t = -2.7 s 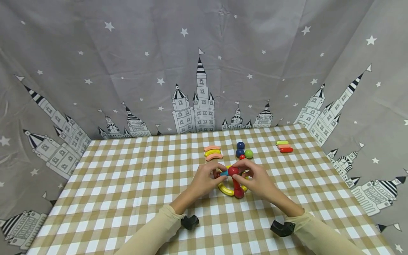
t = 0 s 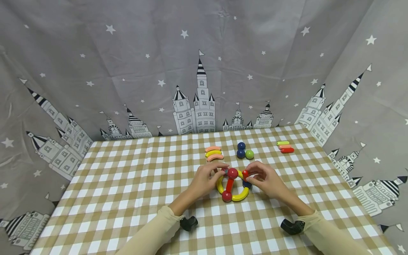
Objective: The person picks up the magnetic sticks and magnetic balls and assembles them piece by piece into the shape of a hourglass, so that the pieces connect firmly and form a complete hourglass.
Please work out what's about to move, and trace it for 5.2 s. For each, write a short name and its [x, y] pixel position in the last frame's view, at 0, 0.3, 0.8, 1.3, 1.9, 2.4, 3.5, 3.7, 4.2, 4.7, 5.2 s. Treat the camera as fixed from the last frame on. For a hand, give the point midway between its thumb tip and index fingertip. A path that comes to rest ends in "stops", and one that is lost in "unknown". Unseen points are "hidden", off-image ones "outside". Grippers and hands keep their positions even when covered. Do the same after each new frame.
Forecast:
red straight magnetic stick: [287, 150] [287, 150] [287, 150] [287, 150] [287, 150] [287, 150] [286, 152] [286, 152] [285, 153] [271, 153] [253, 158]
left hand: [220, 169] [225, 173] [228, 173] stops
right hand: [238, 174] [237, 175] [234, 178] [234, 178] [260, 159] [275, 148] [276, 152] [276, 152] [275, 152] [263, 151] [246, 159]

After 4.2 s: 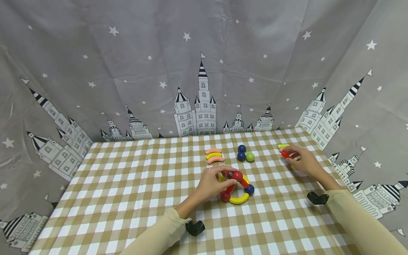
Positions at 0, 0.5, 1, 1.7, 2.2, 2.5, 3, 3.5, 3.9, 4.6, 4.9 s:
red straight magnetic stick: [286, 156] [272, 155] [254, 161] [245, 168] [245, 168] [241, 168] [238, 168] [238, 168] [238, 168] [238, 166] [237, 164]
right hand: [276, 155] [264, 154] [247, 161] [239, 167] [238, 168] [233, 168] [230, 168] [249, 159] [268, 154] [277, 149] [277, 149]

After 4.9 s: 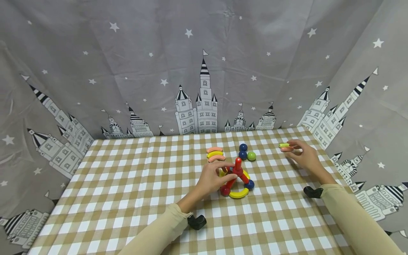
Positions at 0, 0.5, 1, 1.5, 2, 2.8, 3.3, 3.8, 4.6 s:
pink straight magnetic stick: [287, 149] [286, 149] [285, 150] [284, 154] [283, 155] [281, 153] [266, 154] [251, 161] [246, 162]
right hand: [278, 148] [278, 148] [276, 150] [273, 152] [271, 155] [270, 152] [258, 155] [245, 160] [238, 162]

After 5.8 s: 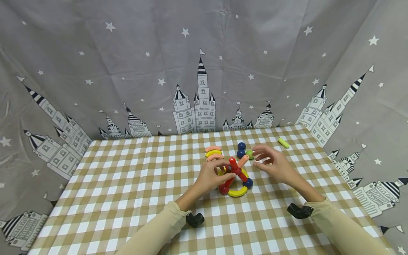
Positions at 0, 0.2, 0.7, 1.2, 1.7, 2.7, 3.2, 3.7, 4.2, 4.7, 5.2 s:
green magnetic ball: [250, 154] [250, 154] [250, 154] [250, 154] [251, 154] [258, 148] [251, 151] stops
right hand: [245, 156] [246, 154] [243, 152] [241, 154] [242, 154] [250, 149] [244, 152] stops

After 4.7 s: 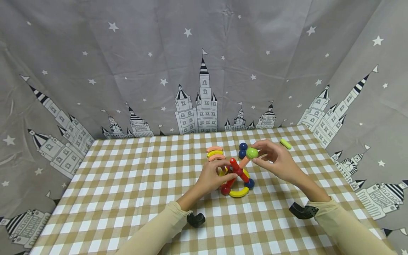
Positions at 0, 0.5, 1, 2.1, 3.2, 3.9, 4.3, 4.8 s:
magnetic stick-and-ball assembly with yellow ring base: [237, 180] [237, 180] [244, 182] [259, 187] [257, 187] [257, 187] [260, 188] [261, 188]
red straight magnetic stick: [234, 164] [234, 164] [243, 166] [260, 171] [259, 171] [259, 171] [263, 172] [263, 172]
pink straight magnetic stick: [245, 162] [245, 162] [253, 165] [269, 170] [269, 171] [270, 171] [273, 172] [273, 172]
green magnetic ball: [252, 153] [252, 153] [261, 156] [279, 161] [279, 162] [279, 164] [283, 165] [284, 165]
left hand: [228, 171] [229, 171] [236, 173] [252, 177] [233, 166] [238, 155] stops
right hand: [245, 154] [245, 154] [254, 156] [262, 168] [253, 175] [253, 174] [257, 177] [258, 177]

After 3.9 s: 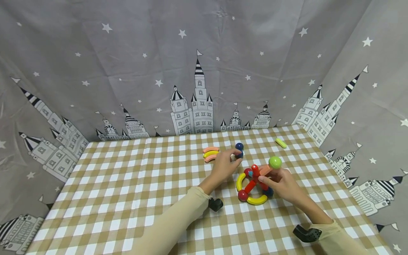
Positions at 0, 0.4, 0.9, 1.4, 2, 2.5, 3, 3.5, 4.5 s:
green magnetic ball: [275, 163] [279, 164] [279, 164] [279, 164] [279, 164] [278, 164] [279, 164] [277, 163] [269, 157]
dark blue magnetic ball: [239, 154] [238, 154] [240, 155] [245, 155] [248, 157] [256, 164] [257, 165] [256, 165] [250, 163]
left hand: [234, 155] [234, 151] [234, 154] [239, 156] [242, 157] [250, 164] [250, 165] [250, 165] [245, 164]

